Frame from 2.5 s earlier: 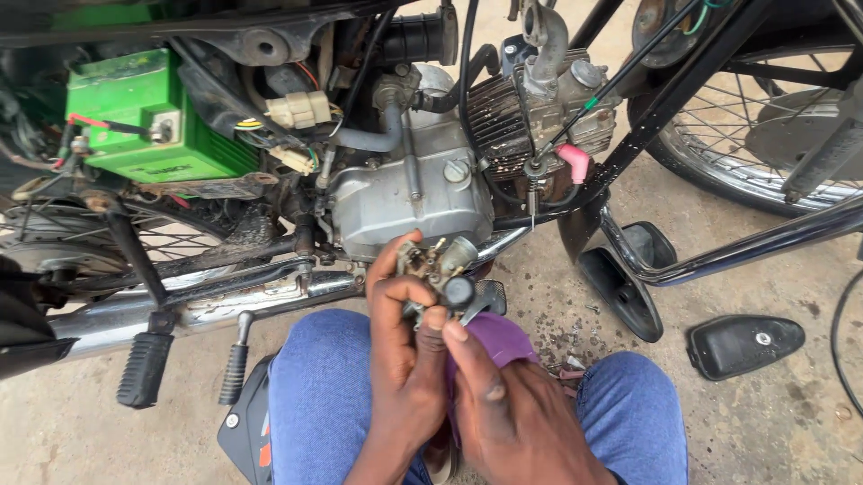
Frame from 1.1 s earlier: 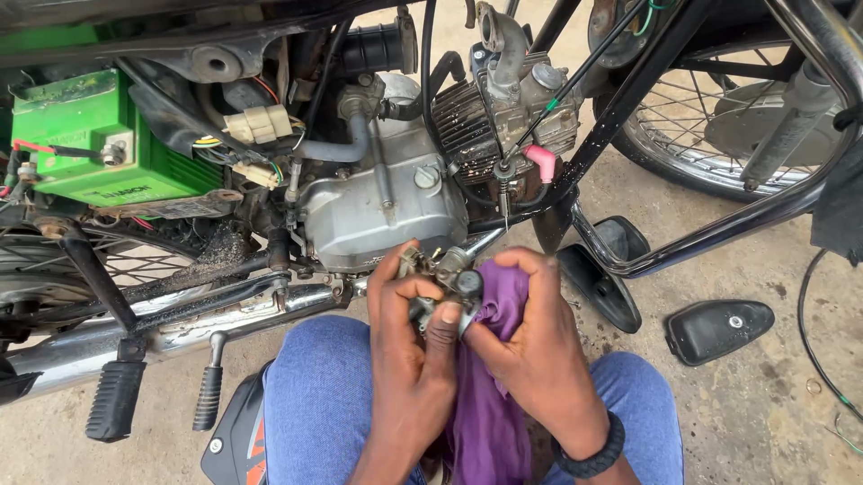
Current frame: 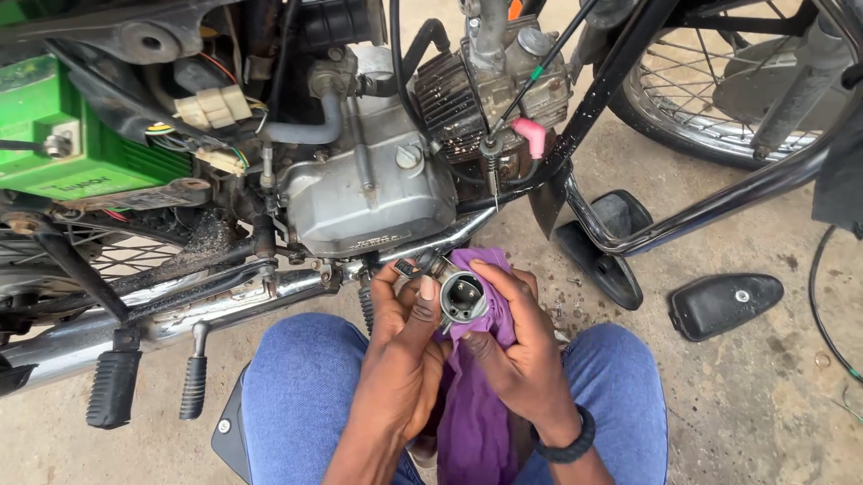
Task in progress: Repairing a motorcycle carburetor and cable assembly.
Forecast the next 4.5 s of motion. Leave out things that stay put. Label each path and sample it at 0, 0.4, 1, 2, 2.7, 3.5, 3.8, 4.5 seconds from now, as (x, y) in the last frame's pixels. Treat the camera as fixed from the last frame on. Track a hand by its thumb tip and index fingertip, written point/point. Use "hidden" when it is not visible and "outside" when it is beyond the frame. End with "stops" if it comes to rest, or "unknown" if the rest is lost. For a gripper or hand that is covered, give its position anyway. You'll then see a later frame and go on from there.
grey metal carburetor: (452, 288) (473, 311) (431, 298) (420, 288) (452, 297) (410, 289) (415, 270) (440, 275)
purple cloth rag: (475, 377) (503, 372) (485, 378) (476, 381) (475, 410) (451, 356) (426, 376) (475, 322)
left hand: (415, 282)/(421, 265) (452, 291)/(470, 285) (432, 290)/(438, 285) (363, 269)/(451, 275) (387, 274)/(453, 263) (346, 268)/(410, 251) (366, 258)/(422, 263) (384, 263)/(425, 251)
right hand: (470, 331)/(485, 265) (517, 317)/(513, 260) (505, 357)/(514, 301) (490, 413)/(516, 341) (477, 394)/(521, 272) (419, 342)/(414, 263) (449, 372)/(452, 284) (493, 344)/(510, 301)

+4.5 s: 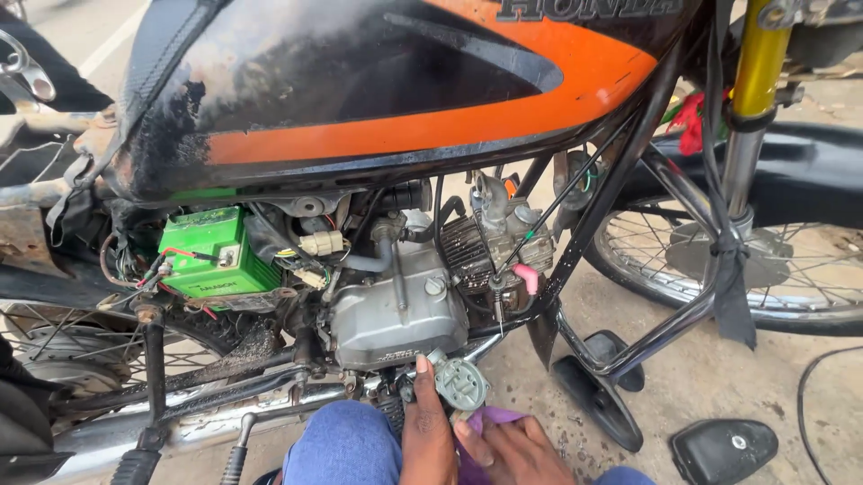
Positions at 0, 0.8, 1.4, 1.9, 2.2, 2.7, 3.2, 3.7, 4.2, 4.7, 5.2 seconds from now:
grey metal carburetor: (458, 383) (489, 287) (485, 317) (551, 288) (506, 351) (518, 354) (536, 370) (526, 354) (483, 320) (463, 316) (487, 330)
purple cloth rag: (483, 445) (539, 431) (507, 393) (535, 398) (530, 439) (527, 450) (560, 433) (556, 441) (587, 406) (545, 398) (485, 455)
left hand: (415, 368)/(445, 363) (442, 260)/(516, 283) (438, 276)/(505, 288) (557, 386)/(527, 363) (508, 341)/(474, 293) (531, 348)/(523, 310) (561, 418)/(538, 317) (548, 364)/(534, 321) (501, 361)/(486, 294) (435, 281)/(478, 288) (477, 327)/(468, 294)
right hand: (501, 470)/(516, 423) (570, 418)/(556, 382) (512, 364)/(529, 314) (547, 322)/(528, 329) (535, 366)/(505, 358) (575, 361)/(553, 341) (565, 367)/(534, 343) (578, 374)/(545, 349) (589, 346)/(569, 359) (563, 334)/(552, 306) (500, 408)/(487, 336)

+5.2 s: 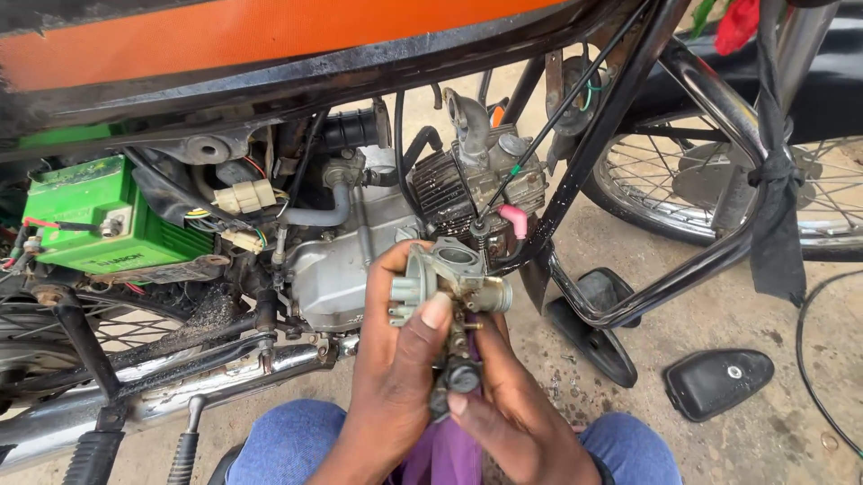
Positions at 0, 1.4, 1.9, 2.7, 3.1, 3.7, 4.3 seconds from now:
grey metal carburetor: (450, 303) (420, 290) (432, 288) (500, 304) (500, 295) (488, 312) (504, 300)
purple cloth rag: (448, 454) (532, 424) (476, 419) (506, 415) (498, 408) stops
left hand: (433, 304)/(429, 257) (386, 266)/(420, 269) (399, 293)/(452, 295) (463, 326)/(452, 284) (466, 330)/(447, 310) (444, 335)/(425, 312) (473, 362)/(457, 340)
right hand: (466, 396)/(453, 308) (563, 350)/(539, 293) (424, 359)/(465, 252) (459, 338)/(505, 259) (457, 334)/(501, 257) (451, 347)/(486, 266) (466, 341)/(499, 263)

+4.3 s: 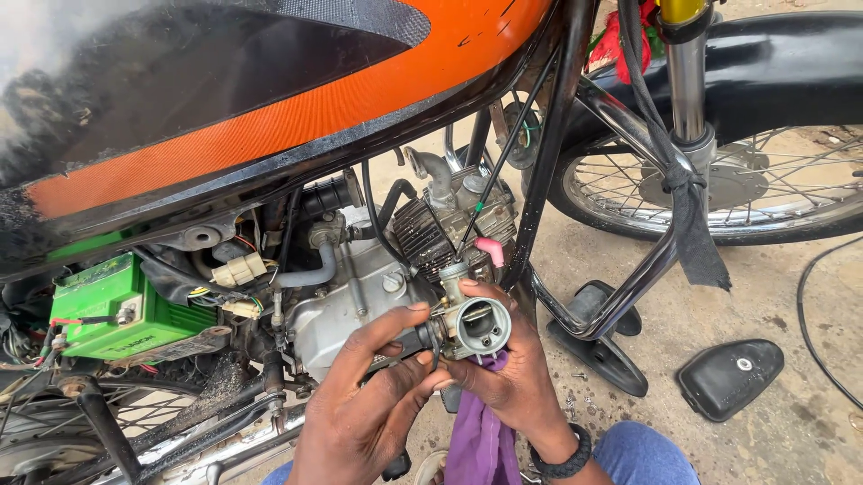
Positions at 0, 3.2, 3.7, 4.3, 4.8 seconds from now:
grey metal carburetor: (469, 323) hidden hidden (518, 363) (503, 393)
purple cloth rag: (481, 434) hidden hidden (531, 431) outside

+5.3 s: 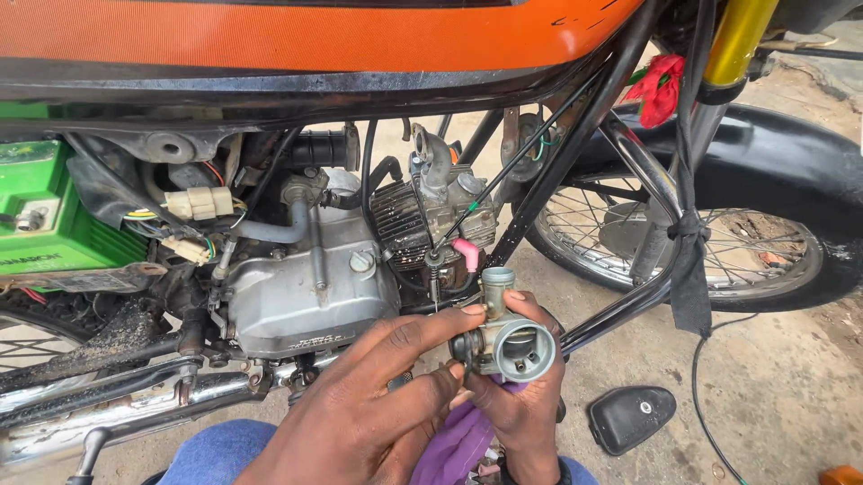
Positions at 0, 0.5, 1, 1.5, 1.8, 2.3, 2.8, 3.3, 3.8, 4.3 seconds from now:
grey metal carburetor: (506, 339) (503, 333) (489, 344) (455, 370) (454, 368) (428, 343) (425, 335) (435, 359) (415, 348) (381, 328)
purple cloth rag: (456, 442) (457, 434) (471, 458) (494, 438) (505, 440) (455, 431) (442, 430) (527, 439) (457, 423) (436, 414)
left hand: (440, 411)/(446, 392) (441, 396)/(441, 388) (492, 423)/(459, 320) (461, 423)/(470, 351) (462, 420)/(474, 353) (445, 387)/(447, 330) (436, 387)/(447, 337) (444, 409)/(447, 353) (430, 391)/(431, 338) (405, 377)/(409, 330)
right hand: (464, 379)/(513, 299) (462, 374)/(506, 296) (458, 391)/(489, 304) (494, 436)/(542, 305) (533, 400)/(603, 390) (472, 380)/(470, 349) (477, 371)/(469, 338) (565, 399)/(537, 415) (469, 371)/(459, 351) (454, 352)/(431, 324)

